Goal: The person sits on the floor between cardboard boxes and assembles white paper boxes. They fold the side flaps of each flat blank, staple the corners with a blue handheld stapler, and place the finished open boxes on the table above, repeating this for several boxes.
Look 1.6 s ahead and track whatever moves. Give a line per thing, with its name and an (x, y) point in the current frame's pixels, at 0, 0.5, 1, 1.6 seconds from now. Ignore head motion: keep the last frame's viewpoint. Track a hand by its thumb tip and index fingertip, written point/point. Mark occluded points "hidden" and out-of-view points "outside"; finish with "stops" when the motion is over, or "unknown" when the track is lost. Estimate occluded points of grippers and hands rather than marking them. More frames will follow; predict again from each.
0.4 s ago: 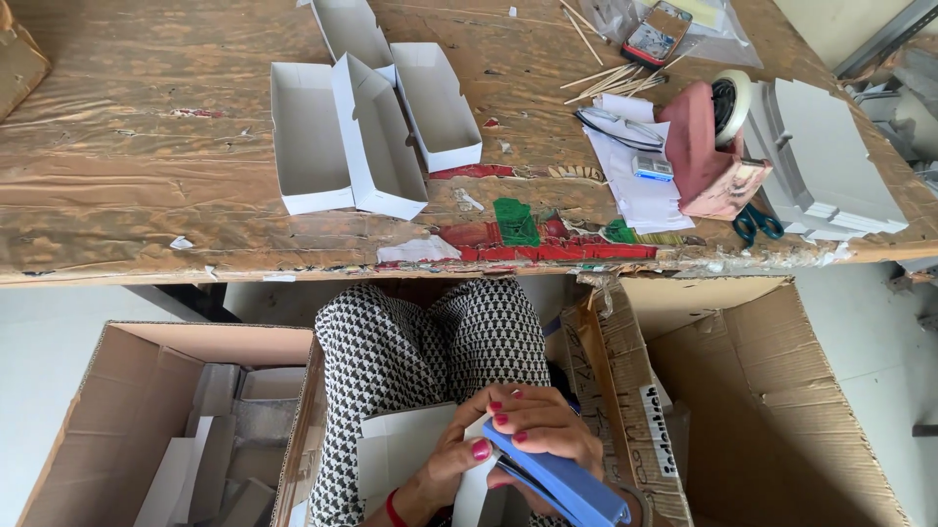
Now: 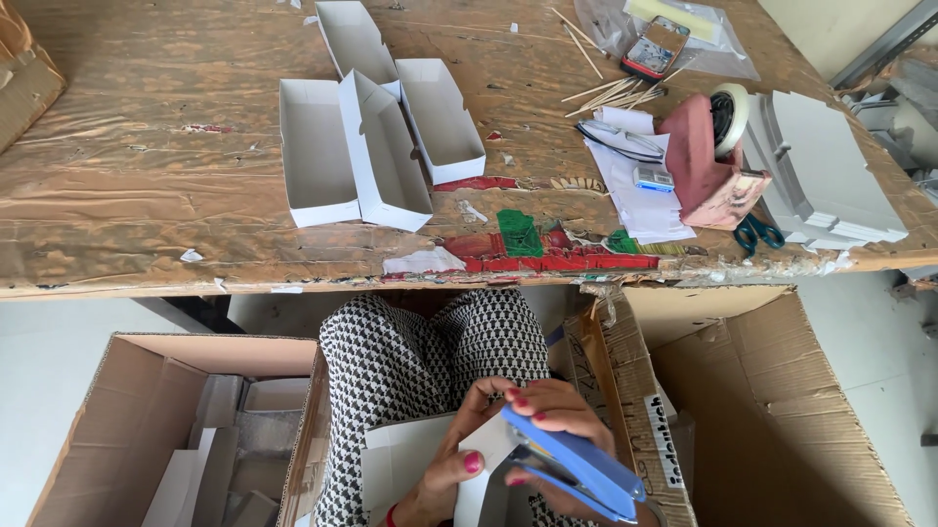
blue handheld stapler: (572, 464) (576, 399) (541, 239) (543, 229)
open white paper box: (487, 476) (493, 463) (437, 78) (420, 39)
flat white box blank: (437, 465) (437, 465) (437, 465) (454, 451)
left hand: (478, 455)/(508, 390) (490, 465)/(508, 414) (434, 297)/(391, 252) (445, 449)/(444, 414)
right hand: (505, 484)/(534, 425) (537, 431)/(547, 366) (545, 267)/(562, 223) (478, 452)/(471, 413)

